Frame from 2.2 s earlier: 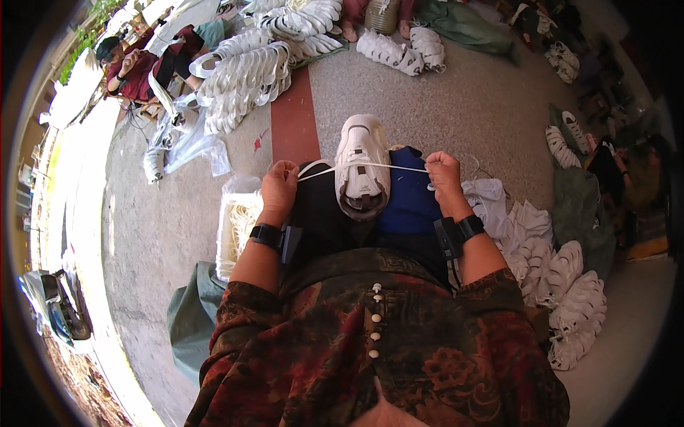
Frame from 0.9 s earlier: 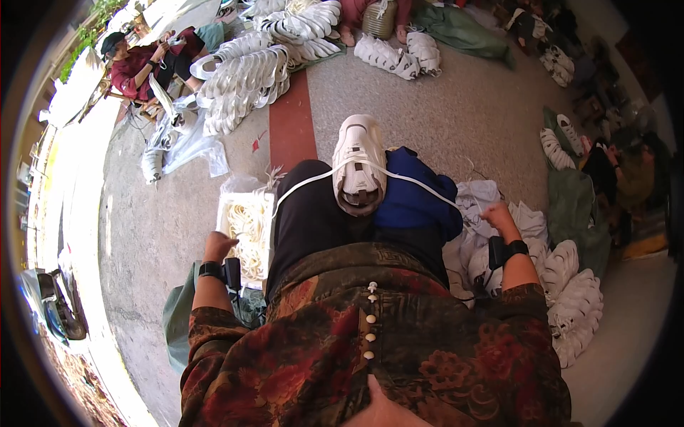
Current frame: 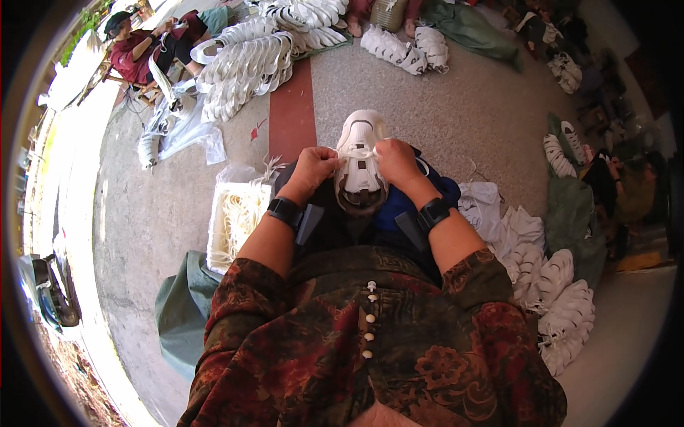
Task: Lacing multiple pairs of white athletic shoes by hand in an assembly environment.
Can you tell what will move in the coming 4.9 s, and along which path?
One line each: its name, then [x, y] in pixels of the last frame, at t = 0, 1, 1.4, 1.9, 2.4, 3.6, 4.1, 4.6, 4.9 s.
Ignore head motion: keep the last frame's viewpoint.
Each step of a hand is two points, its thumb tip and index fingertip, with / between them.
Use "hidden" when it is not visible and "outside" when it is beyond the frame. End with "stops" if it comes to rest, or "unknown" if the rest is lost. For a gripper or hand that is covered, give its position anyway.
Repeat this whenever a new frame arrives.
left hand: [343, 160]/[342, 163] [344, 158]/[338, 157] [343, 156]/[339, 158] [348, 172]/[344, 164] [340, 160]/[340, 158] [359, 165]/[357, 165] [347, 163]/[344, 163] [339, 164]/[339, 163] [346, 161]/[344, 162]
right hand: [379, 155]/[378, 154] [382, 162]/[383, 161] [368, 159]/[370, 158] [353, 160]/[357, 161] [351, 162]/[351, 159] [368, 166]/[365, 165] [397, 152]/[393, 152] [399, 159]/[395, 161] [395, 162]/[392, 164]

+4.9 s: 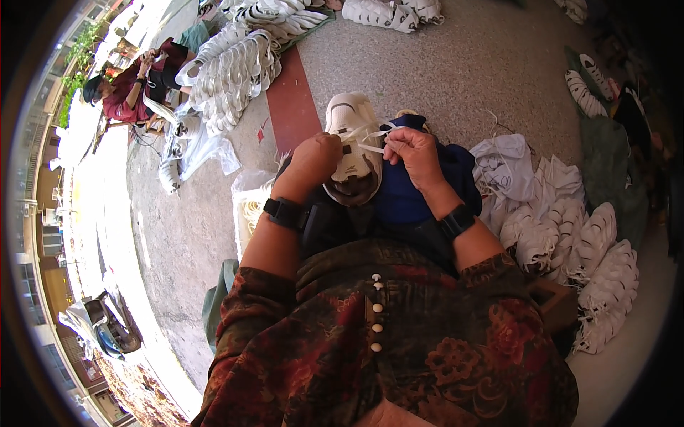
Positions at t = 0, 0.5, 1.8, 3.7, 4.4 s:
white shoelace: [357, 140] [361, 133] [349, 135] [342, 143] [356, 134]
left hand: [336, 150]/[336, 151] [342, 142]/[341, 143] [318, 132]/[321, 137] [355, 202]/[354, 205] [340, 149]/[338, 145]
right hand: [388, 140]/[384, 143] [393, 133]/[389, 136] [365, 137]/[363, 139] [361, 153]/[362, 151] [362, 150]/[361, 145]

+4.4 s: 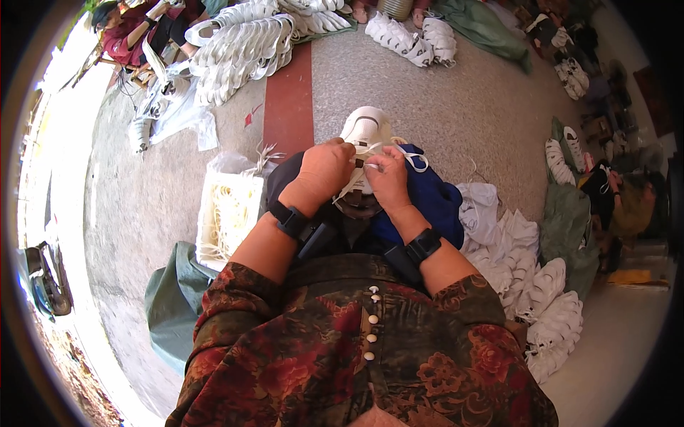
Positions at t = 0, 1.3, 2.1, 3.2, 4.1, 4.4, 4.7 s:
white shoelace: [367, 151] [359, 149] [358, 154] [361, 151] [362, 163] [362, 164] [361, 157]
left hand: [350, 161]/[347, 157] [342, 162]/[346, 154] [324, 140]/[326, 150] [350, 144]/[348, 148] [330, 163]/[320, 157] [328, 174]/[323, 166] [344, 168]/[339, 161]
right hand: [367, 168]/[366, 163] [355, 175]/[356, 161] [365, 161]/[364, 162] [382, 155]/[382, 155] [424, 169]/[424, 169] [410, 178]/[417, 178] [376, 176]/[381, 159]

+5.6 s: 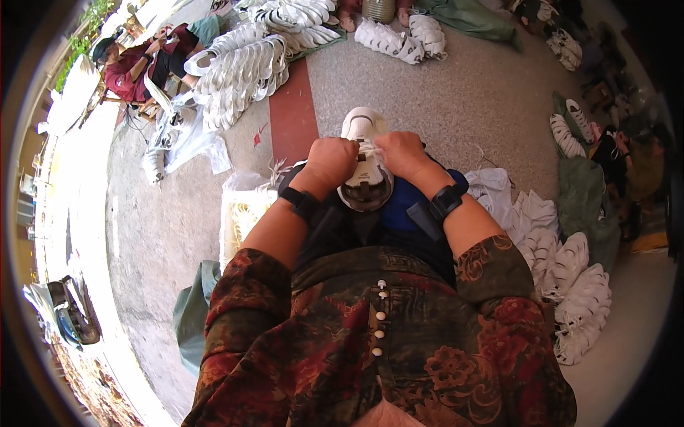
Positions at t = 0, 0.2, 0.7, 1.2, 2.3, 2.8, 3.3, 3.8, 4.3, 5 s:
left hand: [352, 158]/[351, 155] [350, 163]/[346, 162] [324, 168]/[321, 161] [319, 172]/[318, 166] [330, 163]/[329, 160] [352, 157]/[350, 156] [347, 169]/[344, 168] [268, 199]/[267, 189] [221, 247]/[222, 245] [324, 183]/[325, 186]
right hand: [382, 151]/[383, 151] [390, 156]/[386, 151] [411, 167]/[404, 157] [412, 180]/[401, 171] [378, 156]/[382, 160] [376, 159]/[381, 158] [389, 164]/[376, 159] [435, 172]/[435, 170] [492, 227]/[490, 227] [385, 170]/[395, 168]

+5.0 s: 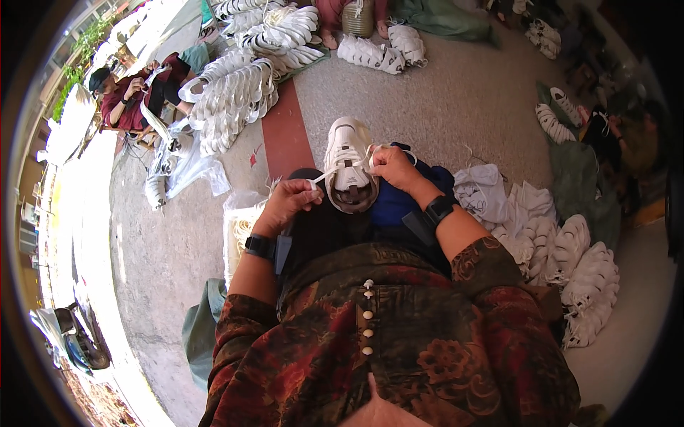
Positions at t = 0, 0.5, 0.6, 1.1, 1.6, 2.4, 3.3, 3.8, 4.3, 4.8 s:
left hand: [316, 190]/[317, 193] [330, 176]/[327, 181] [328, 175]/[325, 181] [348, 172]/[347, 175] [355, 169]/[350, 168] [332, 165]/[329, 162] [336, 173]/[332, 172] [333, 177]/[330, 175] [354, 180]/[347, 177] [350, 164]/[343, 166]
right hand: [372, 174]/[382, 171] [365, 159]/[370, 160] [363, 159]/[366, 160] [361, 163]/[363, 162] [364, 167]/[364, 165] [347, 177]/[344, 168] [342, 170]/[343, 168] [384, 155]/[385, 155] [383, 139]/[384, 144] [383, 155]/[385, 163]

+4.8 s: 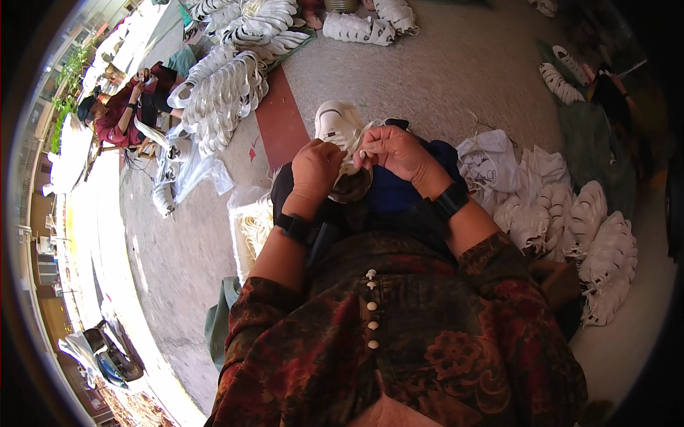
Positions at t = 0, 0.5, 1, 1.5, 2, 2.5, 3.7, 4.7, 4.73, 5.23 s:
left hand: [339, 152]/[333, 154] [294, 180]/[290, 178] [270, 198]/[269, 197] [261, 217]/[259, 216] [280, 194]/[282, 203] [346, 166]/[346, 171] [341, 180]/[339, 184] [336, 195]/[332, 195] [334, 197]/[330, 198] [311, 159]/[310, 161]
right hand: [370, 139]/[373, 147] [397, 148]/[402, 151] [443, 142]/[444, 143] [467, 133]/[469, 136] [386, 150]/[393, 152] [355, 152]/[359, 152] [360, 159]/[363, 160] [370, 157]/[371, 155] [370, 156]/[371, 154] [338, 166]/[337, 166]

